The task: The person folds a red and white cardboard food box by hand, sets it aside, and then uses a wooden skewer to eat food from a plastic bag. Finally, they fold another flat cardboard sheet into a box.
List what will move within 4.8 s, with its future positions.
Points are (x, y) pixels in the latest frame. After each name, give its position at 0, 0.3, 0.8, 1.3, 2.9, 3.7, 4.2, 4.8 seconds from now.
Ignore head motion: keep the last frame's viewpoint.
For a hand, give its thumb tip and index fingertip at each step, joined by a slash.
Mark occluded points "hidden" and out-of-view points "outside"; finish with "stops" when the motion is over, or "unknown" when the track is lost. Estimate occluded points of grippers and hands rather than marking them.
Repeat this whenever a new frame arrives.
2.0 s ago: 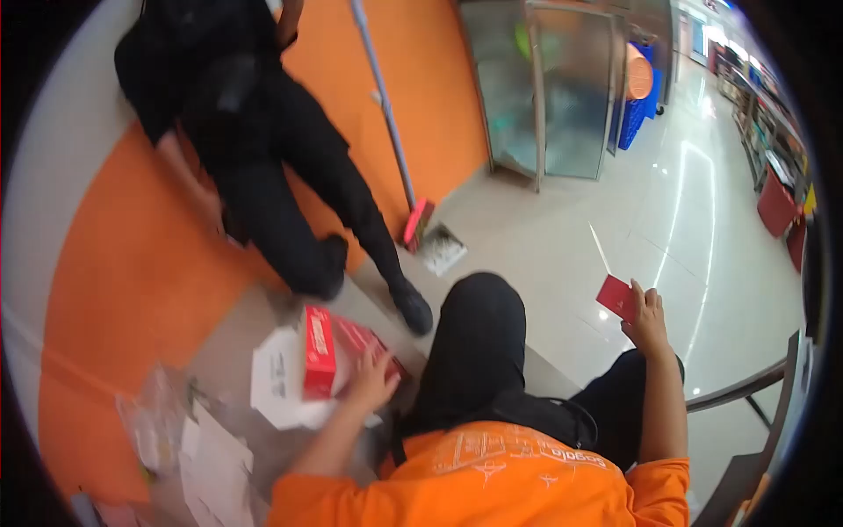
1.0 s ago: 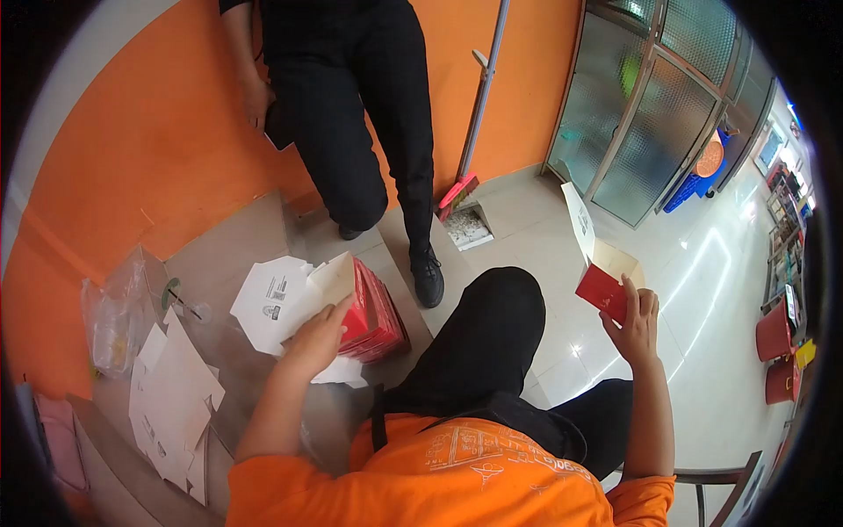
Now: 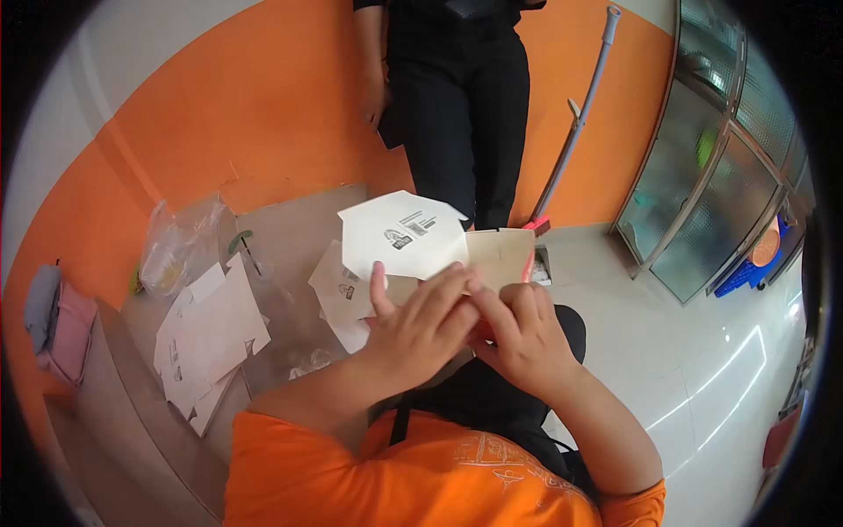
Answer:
red and white cardboard food box: (461, 257) (373, 208) (375, 274) (384, 282) (389, 279) stops
red and white cardboard food box: hidden hidden hidden hidden (533, 50) (674, 362) (666, 359) (690, 341)
left hand: (469, 322)/(477, 298) (386, 263)/(407, 253) (371, 253)/(380, 249) (401, 291)/(411, 271) (573, 214)/(589, 187) (672, 351)/(676, 374) (660, 350)/(662, 351) (697, 363)/(699, 360)
right hand: (481, 330)/(470, 284) (529, 346)/(522, 308) (636, 428)/(650, 415) (629, 425)/(639, 414) (629, 402)/(639, 392) (680, 407)/(688, 380) (671, 396)/(677, 382) (693, 403)/(701, 393)

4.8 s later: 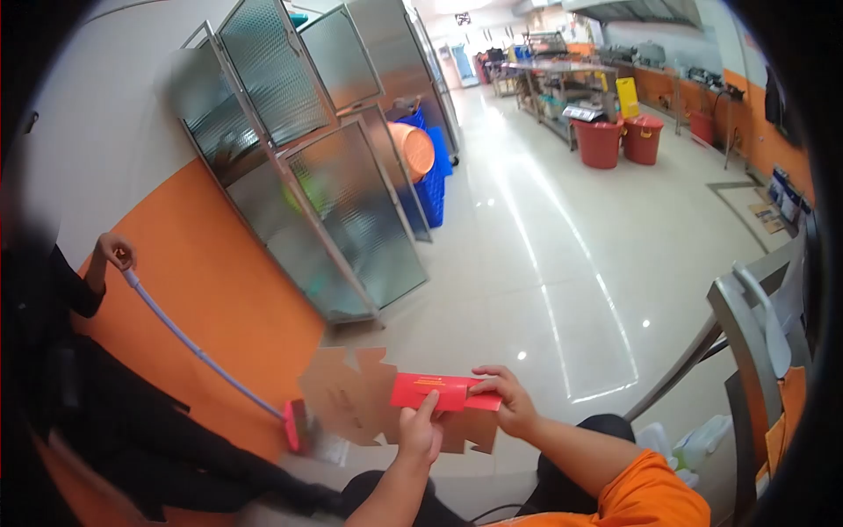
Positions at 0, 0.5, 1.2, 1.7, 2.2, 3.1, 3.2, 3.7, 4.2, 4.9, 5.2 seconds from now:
red and white cardboard food box: (402, 399) (408, 384) (416, 387) (393, 390) (387, 395) (394, 392) (396, 393) (415, 377) (478, 381) (462, 368) (458, 369)
left hand: (433, 391)/(434, 381) (426, 389)/(424, 377) (427, 391)/(427, 376) (434, 399)/(437, 392) (438, 404)/(441, 399) (448, 411)/(448, 405) (449, 410)/(451, 405) (449, 407)/(450, 398) (475, 428)/(477, 418) (453, 408)/(453, 403) (451, 408)/(454, 400)
right hand: (482, 400)/(472, 393) (485, 382)/(469, 374) (475, 401)/(459, 397) (469, 407)/(459, 399) (466, 411)/(458, 404) (464, 413)/(457, 408) (463, 412)/(458, 406) (482, 390)/(471, 371) (496, 366)/(488, 346) (486, 382)/(484, 368) (475, 387)/(476, 374)

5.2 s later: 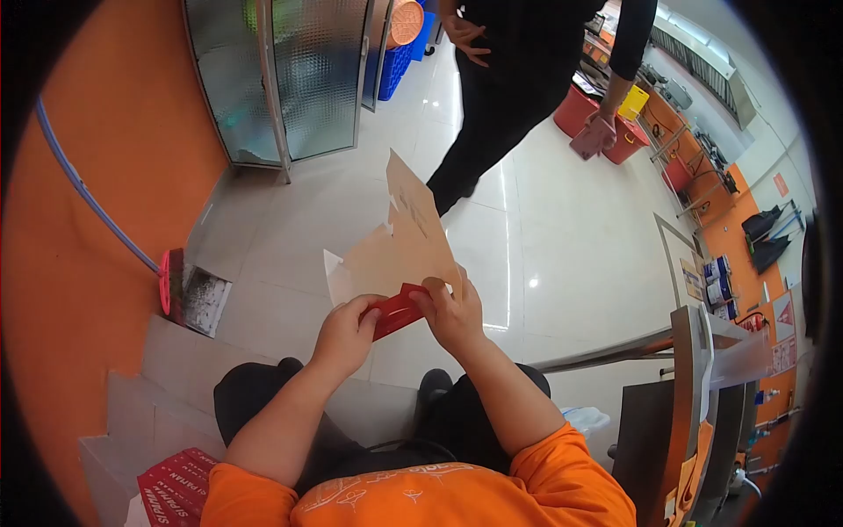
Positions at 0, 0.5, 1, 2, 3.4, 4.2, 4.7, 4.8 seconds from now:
red and white cardboard food box: (399, 263) (391, 244) (352, 236) (408, 271) (360, 286) (348, 295) (344, 282) (342, 281)
left hand: (375, 311)/(380, 301) (375, 317)/(386, 302) (357, 295)/(363, 275) (388, 350)/(391, 331) (374, 319)/(382, 312) (369, 323)/(378, 317) stops
right hand: (414, 294)/(423, 279) (426, 307)/(422, 296) (395, 309)/(425, 264) (523, 239)/(499, 246) (401, 310)/(404, 302) (400, 319)/(394, 311) (399, 325)/(389, 318) (399, 328)/(388, 320)

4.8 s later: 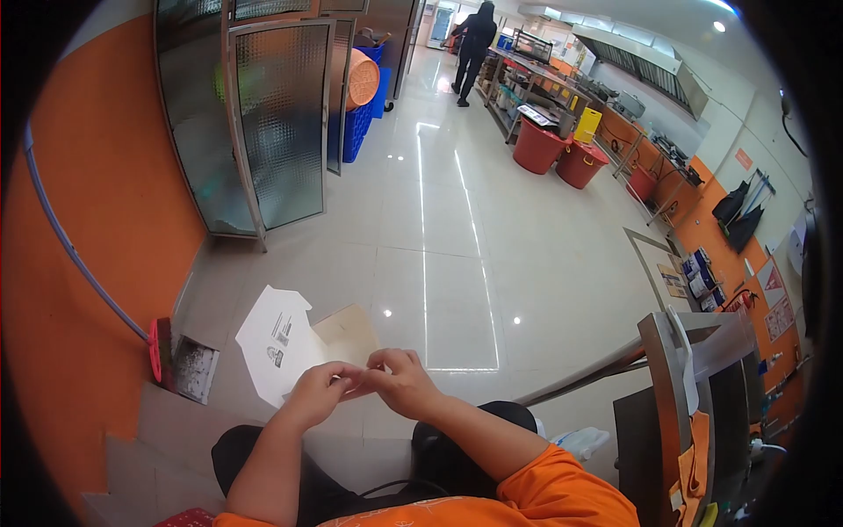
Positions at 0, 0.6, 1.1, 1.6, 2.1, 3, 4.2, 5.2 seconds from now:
red and white cardboard food box: (320, 345) (321, 353) (362, 344) (355, 342) (354, 336) (348, 329) (354, 329) (357, 324)
left hand: (346, 381)/(355, 377) (347, 391)/(355, 385) (342, 376)/(342, 362) (345, 373)/(344, 369) (344, 375)/(342, 370) (340, 361)/(340, 355) (333, 358)/(314, 343) (330, 361)/(318, 343)
right hand: (376, 382)/(365, 376) (370, 394)/(359, 384) (381, 372)/(374, 366) (385, 369)/(382, 362) (383, 373)/(378, 368) (374, 379)/(361, 361) (375, 382)/(355, 373) (377, 385)/(358, 379)

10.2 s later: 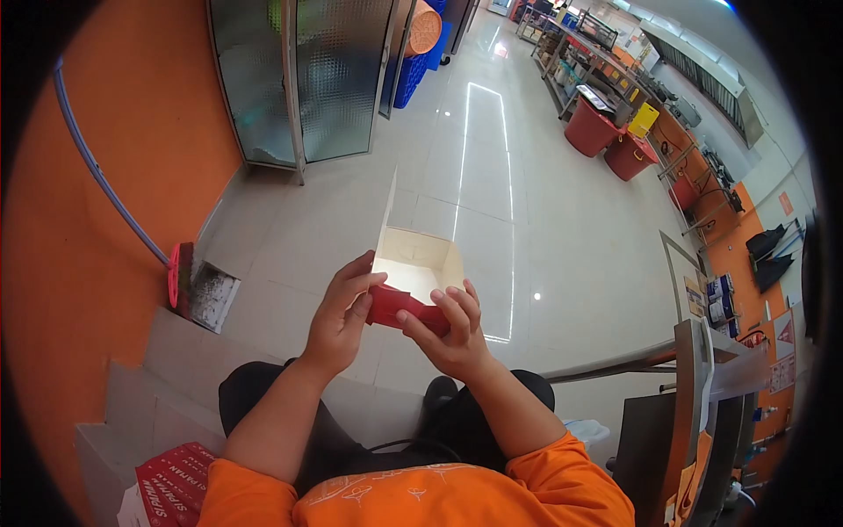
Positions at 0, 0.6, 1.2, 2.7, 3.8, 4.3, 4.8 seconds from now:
red and white cardboard food box: (411, 273) (427, 260) (418, 251) (421, 271) (426, 314) (416, 315) (388, 280)
left hand: (367, 300)/(383, 280) (387, 314)/(391, 297) (390, 309)/(364, 280) (393, 313)/(367, 286) (359, 284)/(378, 274) (366, 292)/(373, 283) (334, 265)/(341, 262)
right hand: (415, 325)/(398, 317) (415, 332)/(401, 325) (409, 331)/(402, 314) (406, 343)/(414, 328) (496, 271)/(471, 260) (483, 282)/(467, 273) (497, 279)/(512, 267)

